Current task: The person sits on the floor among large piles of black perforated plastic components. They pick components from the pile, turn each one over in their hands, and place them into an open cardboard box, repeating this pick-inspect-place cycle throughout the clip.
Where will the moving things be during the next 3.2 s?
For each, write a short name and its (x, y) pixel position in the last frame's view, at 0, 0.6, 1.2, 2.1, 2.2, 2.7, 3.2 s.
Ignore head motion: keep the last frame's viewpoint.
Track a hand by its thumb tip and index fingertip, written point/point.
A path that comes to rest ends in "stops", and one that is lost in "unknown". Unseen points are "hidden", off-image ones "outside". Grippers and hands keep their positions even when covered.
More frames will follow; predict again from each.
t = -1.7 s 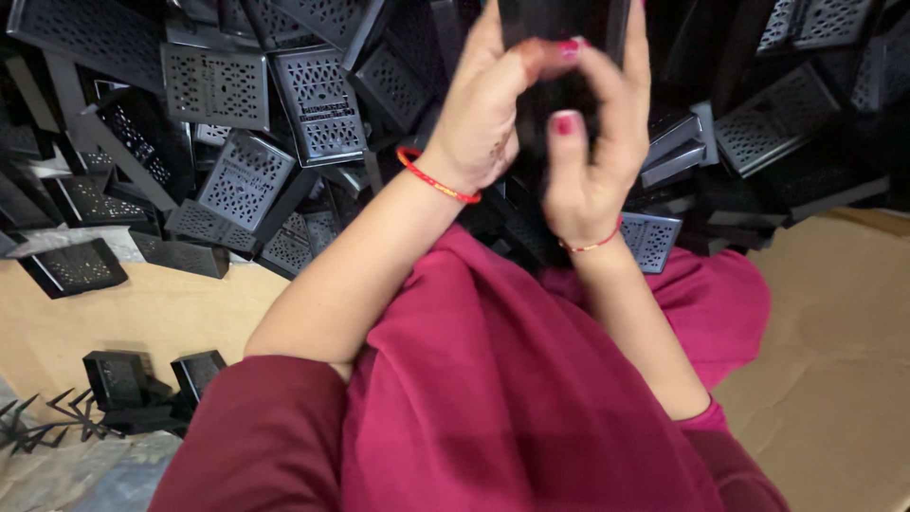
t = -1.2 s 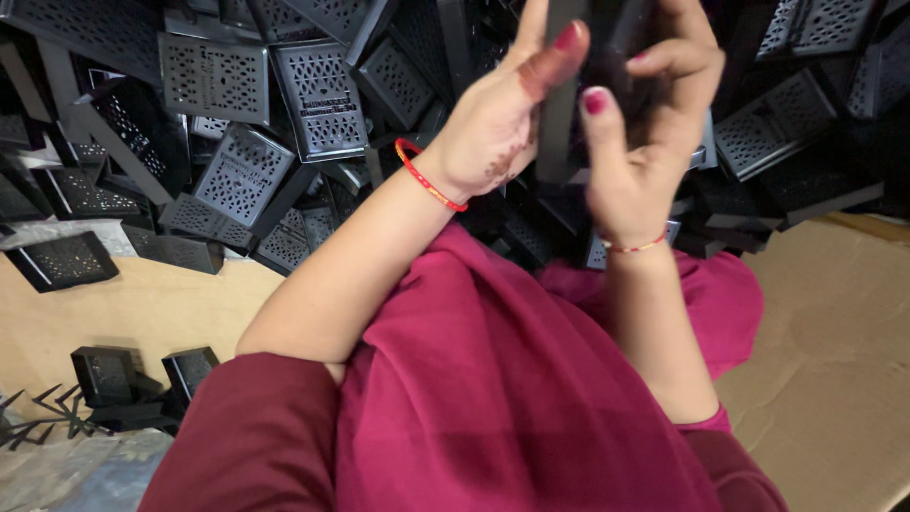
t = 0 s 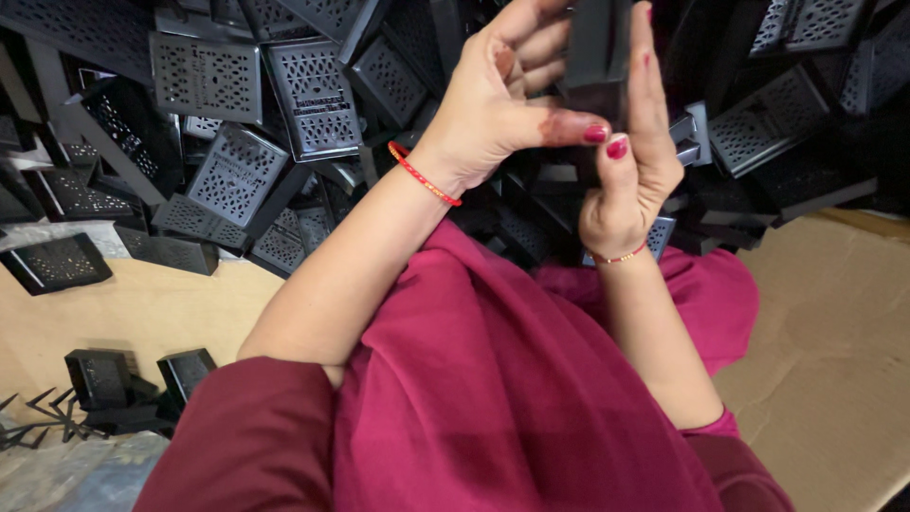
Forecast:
black perforated plastic case: (597, 74) (587, 81) (578, 85) (593, 97) (597, 96) (575, 85) (576, 101)
left hand: (594, 136)/(587, 5) (584, 144)/(584, 2) (570, 151)/(573, 10) (576, 140)/(575, 14) (571, 124)/(570, 15) (573, 138)/(569, 14) (553, 95)/(563, 15)
right hand: (614, 140)/(643, 50) (606, 157)/(628, 79) (604, 160)/(612, 95) (622, 145)/(653, 78) (626, 142)/(654, 75) (599, 149)/(615, 84) (635, 211)/(661, 63)

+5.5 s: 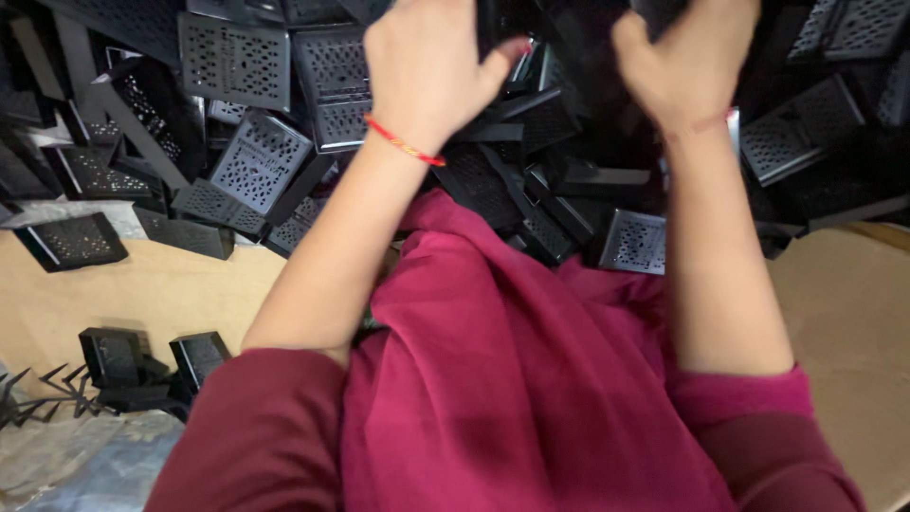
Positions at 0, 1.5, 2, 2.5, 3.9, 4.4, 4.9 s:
black perforated plastic case: (647, 21) (627, 74) (618, 97) (578, 97) hidden hidden hidden
black perforated plastic lid: hidden hidden hidden hidden hidden (591, 50) (667, 100)
left hand: (513, 37)/(470, 7) (608, 139)/(625, 12) (606, 147)/(628, 23) (545, 60)/(580, 16) outside (437, 1)/(405, 1) (494, 2)/(486, 31)
right hand: (641, 33)/outside (629, 168)/(664, 86) (629, 183)/(650, 85) (605, 159)/(633, 120) unknown

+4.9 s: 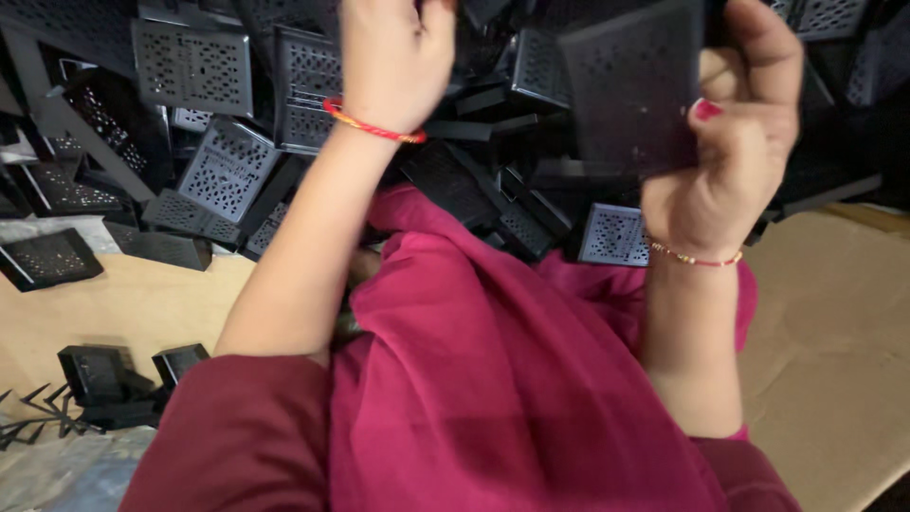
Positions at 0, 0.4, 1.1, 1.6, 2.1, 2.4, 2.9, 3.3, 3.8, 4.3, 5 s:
black perforated plastic lid: (636, 88) (611, 70) (638, 84) (607, 87) (705, 70) (703, 80) (704, 97) (647, 141) (691, 78) (653, 92) (657, 112)
black perforated plastic cover: hidden (556, 70) (576, 94) (557, 110) (362, 45) (206, 291) hidden hidden hidden hidden hidden
black perforated plastic tray: hidden hidden hidden hidden hidden hidden hidden (364, 95) (604, 68) (620, 82) (628, 105)
left hand: outside/(454, 26) (535, 23)/(592, 4) (584, 112)/(568, 2) (569, 145)/(583, 56) (384, 34)/outside (181, 312)/(183, 277) (256, 388)/(247, 387) (372, 101)/(314, 27) (614, 51)/outside (629, 133)/(623, 4) (622, 171)/(635, 25)
right hand: (682, 111)/(720, 20) (610, 98)/(668, 26) (651, 138)/(652, 56) (665, 88)/(625, 67) (680, 130)/(690, 118) (692, 120)/(721, 106) (683, 148)/(691, 108) (669, 180)/(681, 75) (653, 126)/(728, 58) (625, 158)/(687, 66) (648, 186)/(699, 106)

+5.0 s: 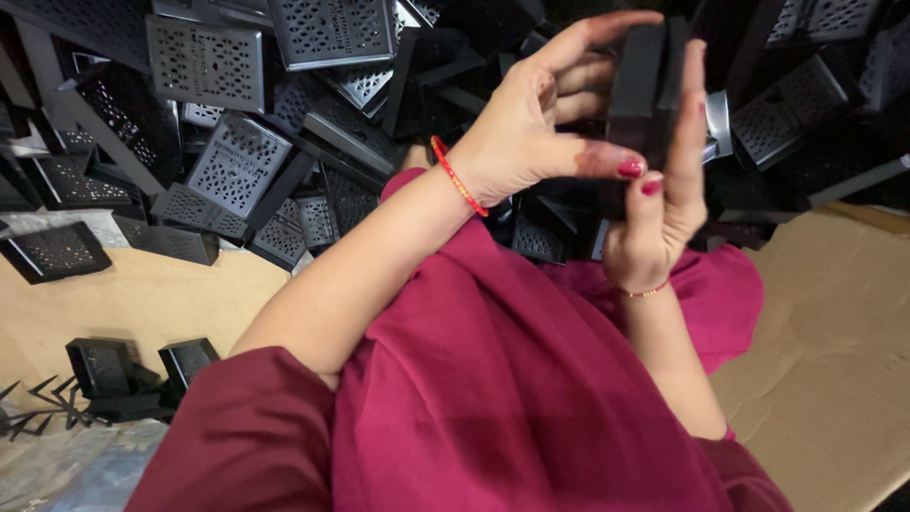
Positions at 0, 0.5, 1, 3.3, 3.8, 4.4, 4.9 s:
black perforated plastic tray: hidden hidden hidden (671, 42) (707, 125) (690, 111) (664, 98)
black perforated plastic lid: hidden hidden hidden hidden hidden (599, 85) (628, 113)
left hand: (627, 165)/(641, 21) (625, 166)/(639, 19) (624, 173)/(637, 37) (386, 44)/(364, 23) (453, 53)/(427, 26) (634, 88)/(601, 1) (660, 139)/(632, 14)
right hand: (653, 180)/(704, 101) (643, 170)/(680, 94) (645, 184)/(674, 123) (702, 72)/(729, 13) (810, 135)/(718, 98) (726, 156)/(720, 87) (659, 174)/(690, 101)

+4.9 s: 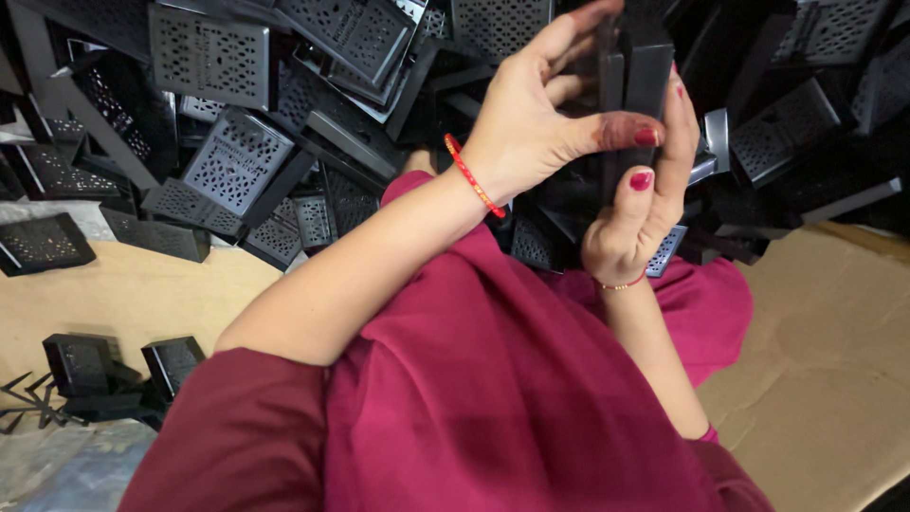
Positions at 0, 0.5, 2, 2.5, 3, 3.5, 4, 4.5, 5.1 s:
black perforated plastic tray: (647, 92) (619, 113) hidden hidden hidden hidden hidden hidden hidden
black perforated plastic lid: (609, 107) (588, 105) hidden hidden hidden hidden hidden hidden hidden
black perforated plastic case: hidden hidden hidden hidden (601, 53) (611, 84) (581, 96) (550, 77) hidden
left hand: (641, 135)/(617, 3) (639, 129)/(601, 26) outside/(345, 13) unknown
right hand: (639, 173)/(673, 97) (596, 175)/(645, 102) unknown

